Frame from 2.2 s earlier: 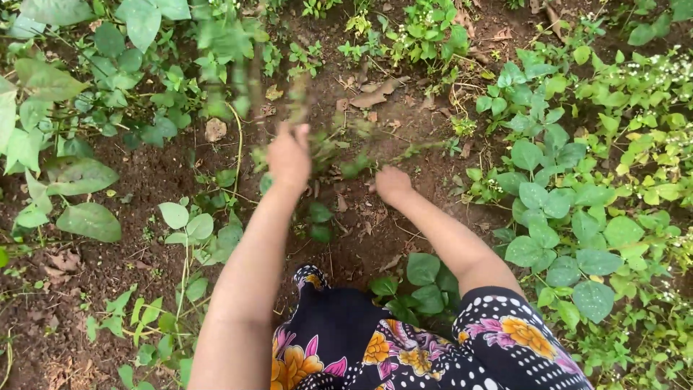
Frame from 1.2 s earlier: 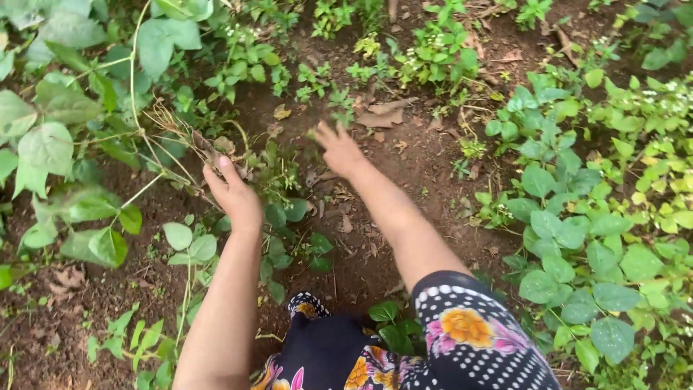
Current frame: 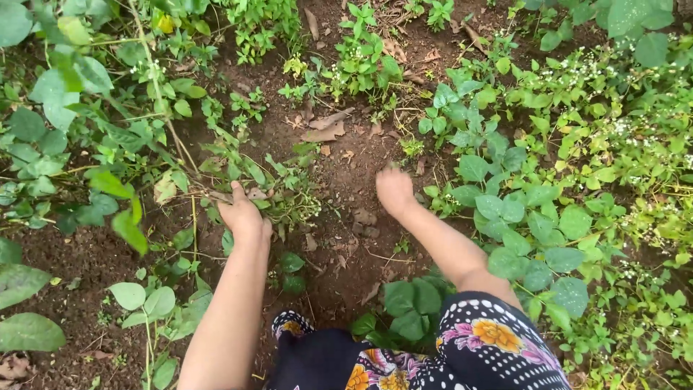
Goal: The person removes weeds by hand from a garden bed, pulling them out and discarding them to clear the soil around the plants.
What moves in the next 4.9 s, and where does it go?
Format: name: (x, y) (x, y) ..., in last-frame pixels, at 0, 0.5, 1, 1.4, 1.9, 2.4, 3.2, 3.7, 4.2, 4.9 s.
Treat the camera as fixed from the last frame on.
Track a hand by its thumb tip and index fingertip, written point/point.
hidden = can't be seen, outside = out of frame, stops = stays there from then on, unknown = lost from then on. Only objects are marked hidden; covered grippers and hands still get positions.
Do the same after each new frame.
bundle of leafy weeds with roots: (260, 193) (258, 200) (256, 204) (260, 206) (282, 194) (268, 198) (253, 193) (244, 195) (236, 194) (224, 200)
left hand: (232, 193)/(226, 200) (229, 203)/(220, 211) (227, 204)/(219, 207) (233, 210)/(226, 217) (314, 192)/(276, 193) (252, 178)/(233, 193) (230, 175)/(222, 189) (224, 186)/(212, 205) (216, 180)/(205, 199) (205, 186)/(200, 200)
right hand: (385, 181)/(386, 183) (375, 190)/(375, 194) (433, 212)/(436, 213) (415, 215)/(411, 219) (302, 200)/(293, 209) (362, 177)/(360, 171) (356, 169)/(352, 170) (333, 127)/(336, 129) (321, 118)/(324, 114) (325, 122)/(330, 123)

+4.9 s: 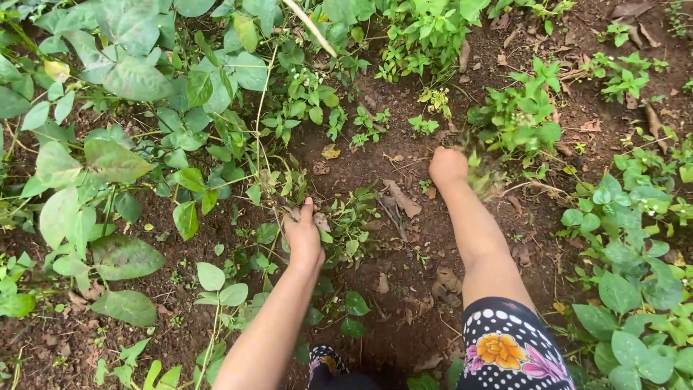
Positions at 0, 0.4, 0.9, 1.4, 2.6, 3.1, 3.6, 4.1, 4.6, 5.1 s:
bundle of leafy weeds with roots: (319, 217) (319, 221) (320, 220) (329, 218) (335, 217) (348, 227) (337, 225) (333, 219) (327, 223) (353, 233)
leafy weed clump with white flowers: (520, 117) (520, 117) (520, 117) (520, 117) (520, 117) (520, 117) (523, 138) (495, 113) (573, 186) (544, 170)
left hand: (309, 200)/(296, 205) (311, 199)/(289, 213) (309, 208)/(289, 218) (326, 196)/(299, 204) (328, 199)/(306, 208) (340, 206)/(316, 212) (330, 205)/(301, 214) (326, 205)/(306, 211) (313, 210)/(306, 215) (354, 212)/(344, 216)
right hand: (438, 160)/(442, 161) (408, 150)/(411, 142) (414, 162)/(415, 164) (441, 159)/(442, 163) (474, 165)/(477, 165) (444, 194)/(446, 191) (487, 178)/(496, 172) (474, 171)/(476, 170) (498, 185)/(497, 190) (486, 165)/(488, 161)

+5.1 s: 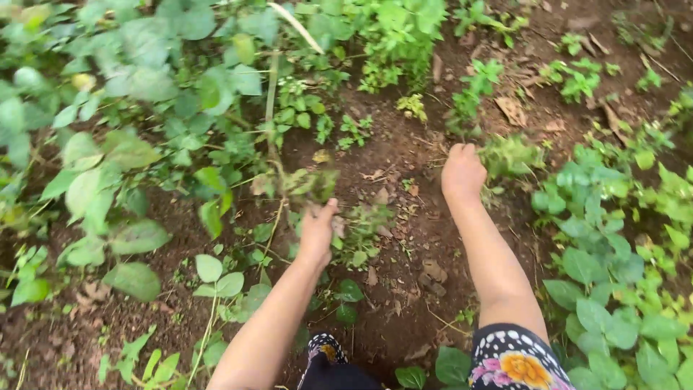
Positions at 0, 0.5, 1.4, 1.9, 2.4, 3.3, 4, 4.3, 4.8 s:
bundle of leafy weeds with roots: (336, 220) (344, 213) outside outside outside hidden hidden hidden hidden
leafy weed clump with white flowers: (507, 157) (374, 202) outside outside outside hidden hidden hidden hidden
bean stalk with long pale pod: (297, 28) (297, 28) (297, 28) (297, 28) (297, 28) (297, 28) (297, 28) (289, 13) (313, 19)
left hand: (334, 199)/(327, 206) (367, 228)/(338, 197) outside outside outside outside outside/(42, 373) outside/(2, 378) (5, 274)/(86, 247)
right hand: (456, 157)/(458, 154) (350, 225)/(343, 191) outside outside outside outside (206, 320)/(205, 303) (314, 258)/(320, 234) (396, 144)/(413, 125)

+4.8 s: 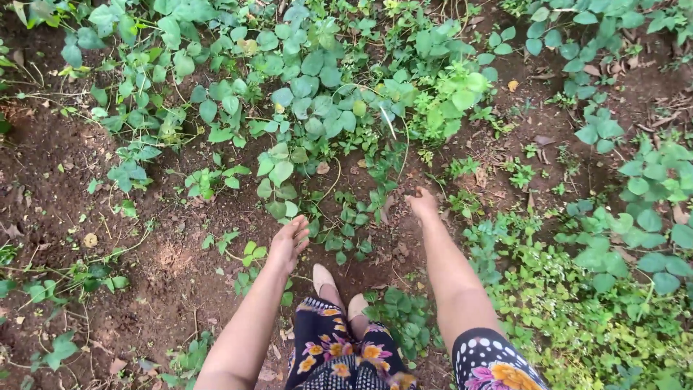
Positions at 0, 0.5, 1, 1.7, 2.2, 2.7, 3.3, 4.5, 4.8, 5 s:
bean vine with yellowish stem: (334, 182) (334, 182) (334, 182) (334, 182) (334, 182) (325, 189) (325, 187) (274, 179) stops
bean stalk with long pale pod: (388, 122) (374, 131) (346, 143) (383, 120) stops
left hand: (295, 223)/(301, 216) (283, 200)/(290, 196) (339, 163)/(333, 156) (269, 147)/(262, 150) (332, 192)/(332, 189) (340, 187)/(331, 181) (339, 191)/(334, 191) (281, 188)/(287, 191) stops
right hand: (403, 197)/(415, 189) (354, 174)/(373, 167) (330, 187)/(332, 176) (399, 171)/(388, 163) (369, 177)/(362, 174) (328, 167)/(324, 164) (326, 163)/(330, 165) (318, 159)/(311, 155) (304, 153)/(296, 146) (308, 154)/(308, 150)

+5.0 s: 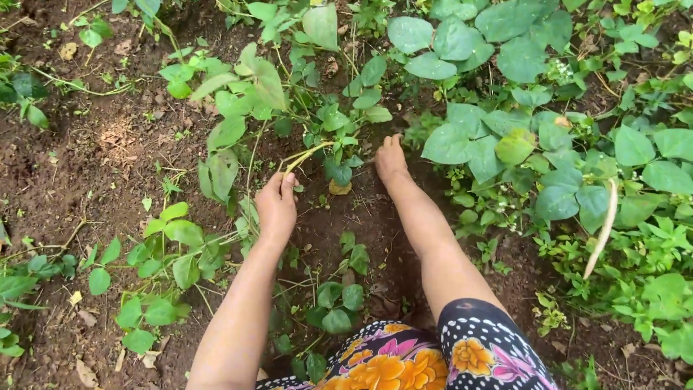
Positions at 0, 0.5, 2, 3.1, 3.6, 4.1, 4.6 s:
bean vine with yellowish stem: (303, 155) (310, 156) (316, 164) (368, 178) (370, 187) (378, 198) (372, 194)
handful of small weeds: (414, 130) (421, 155) (411, 214) (469, 217) (485, 213) (497, 223) (476, 241)
left hand: (289, 176)/(298, 189) (294, 176)/(303, 187) (297, 178)/(306, 189) (337, 186)/(344, 187) (338, 196)/(345, 197) (346, 197)/(352, 199) (335, 197)/(343, 199)
right hand: (383, 161)/(387, 157) (394, 167)/(391, 155) (372, 212)/(365, 213) (423, 201)/(422, 196) (455, 214)/(455, 215) (450, 199)/(445, 187) (435, 220)/(428, 220)

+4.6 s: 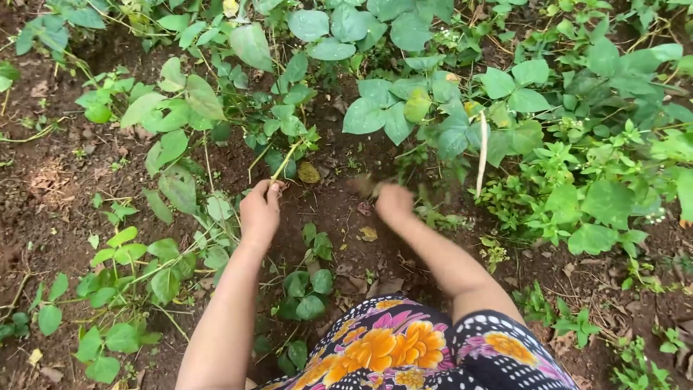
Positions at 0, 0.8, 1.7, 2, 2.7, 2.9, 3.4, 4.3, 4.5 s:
bean vine with yellowish stem: (285, 161) (294, 161) (350, 196) stops
handful of small weeds: (420, 204) (418, 181) (444, 202) (458, 239) (469, 231) (447, 234) (443, 239) (461, 217) (456, 230)
left hand: (277, 187)/(286, 188) (286, 189)/(292, 187) (343, 196)/(328, 156) (371, 210)/(369, 180) (353, 213)/(355, 190) (359, 213)/(362, 191) (346, 221)/(350, 199) (356, 222)/(360, 202) (357, 223)/(361, 203)
right hand: (386, 196)/(381, 198) (412, 172)/(413, 177) (438, 204)/(435, 198) (415, 215)/(415, 216) (433, 220)/(441, 213) (408, 223)/(408, 226) (408, 238)/(410, 242) (430, 192)/(428, 193) (422, 215)/(420, 214)

